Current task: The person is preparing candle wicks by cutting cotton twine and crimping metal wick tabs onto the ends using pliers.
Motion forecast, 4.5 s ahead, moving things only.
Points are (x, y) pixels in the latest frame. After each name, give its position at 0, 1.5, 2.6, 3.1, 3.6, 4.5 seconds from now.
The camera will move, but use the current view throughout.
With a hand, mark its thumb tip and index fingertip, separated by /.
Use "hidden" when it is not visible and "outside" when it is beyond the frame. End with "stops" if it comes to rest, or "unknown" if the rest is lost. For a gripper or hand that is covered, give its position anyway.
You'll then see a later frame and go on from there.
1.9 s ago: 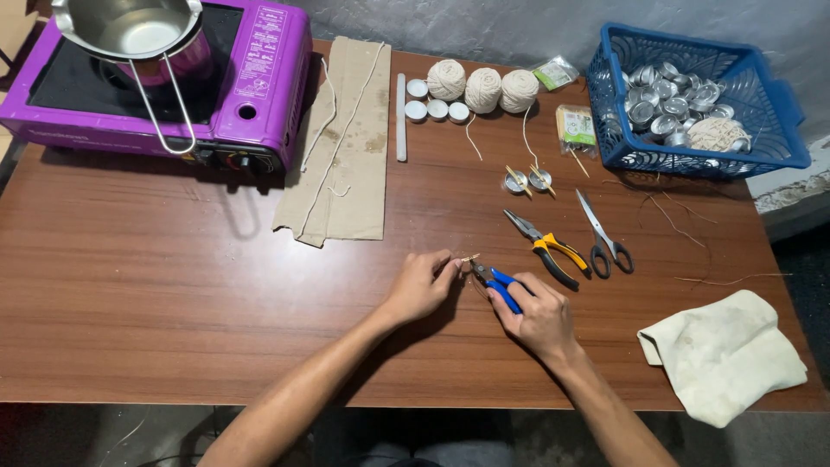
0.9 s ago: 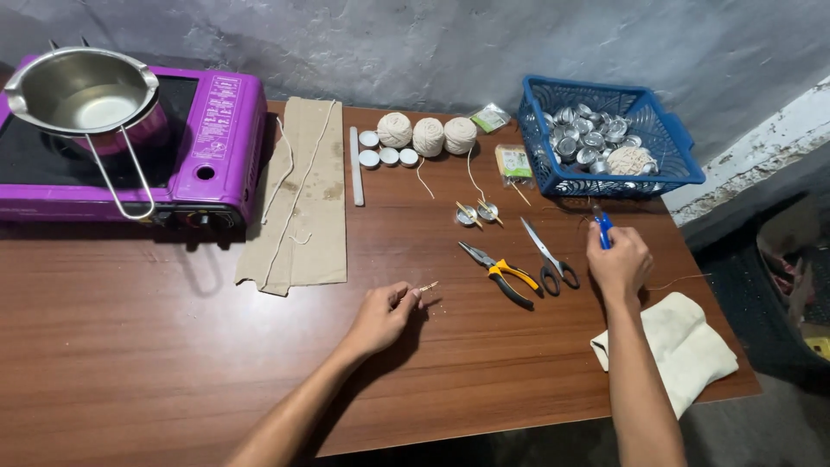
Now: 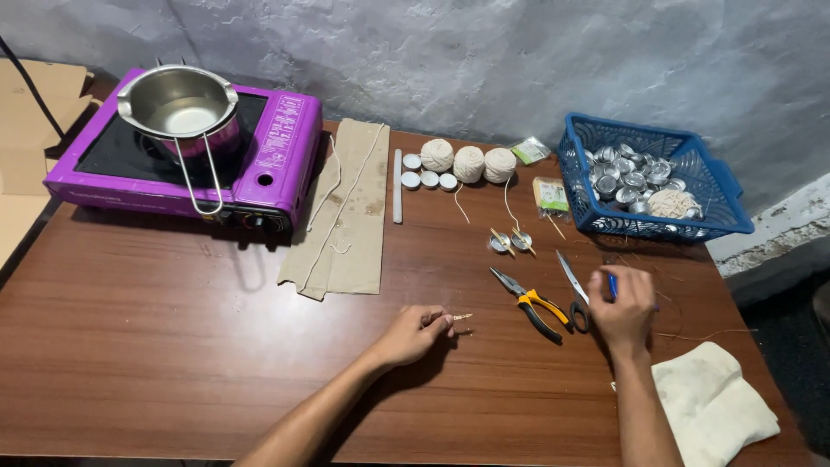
right hand: (599, 275)/(601, 272) (465, 320)/(465, 311) (467, 322)/(470, 333) (466, 330)/(463, 320) (473, 333)/(468, 322) (463, 328)/(459, 330)

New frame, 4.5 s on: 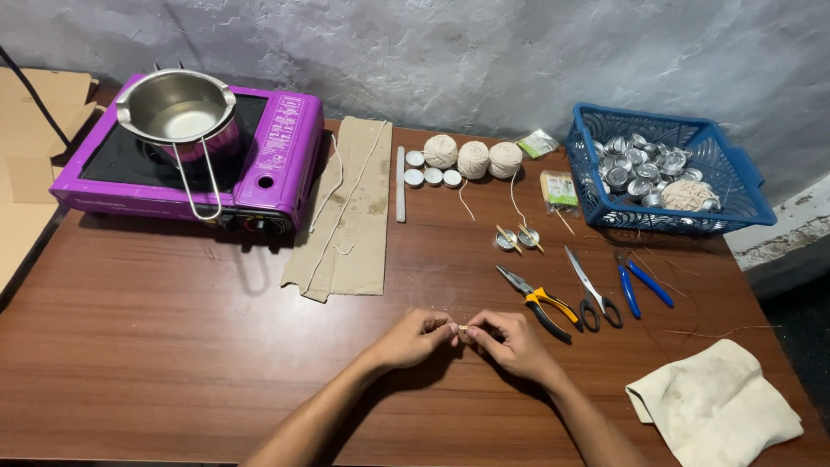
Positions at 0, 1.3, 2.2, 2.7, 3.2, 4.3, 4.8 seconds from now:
yellow and black needle-nose pliers: (536, 298) (536, 298) (541, 298) (517, 355) (488, 358) (488, 355) (493, 365)
right hand: (467, 330)/(463, 332) (473, 331)/(467, 336) (537, 305)/(550, 314) (536, 356)/(503, 363) (503, 359)/(507, 387) (499, 358)/(484, 371) (489, 387)/(483, 380)

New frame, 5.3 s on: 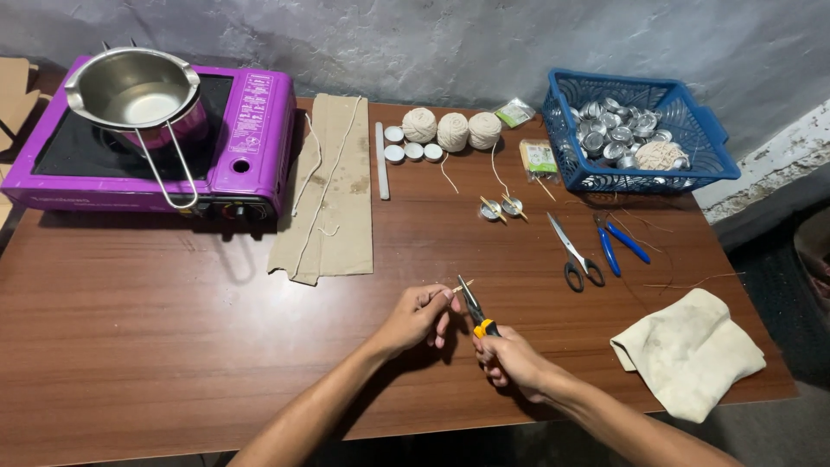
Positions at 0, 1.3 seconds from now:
yellow and black needle-nose pliers: (484, 327) (505, 299)
left hand: (452, 292)/(460, 312) (439, 285)/(442, 306)
right hand: (484, 356)/(485, 348) (502, 322)/(491, 312)

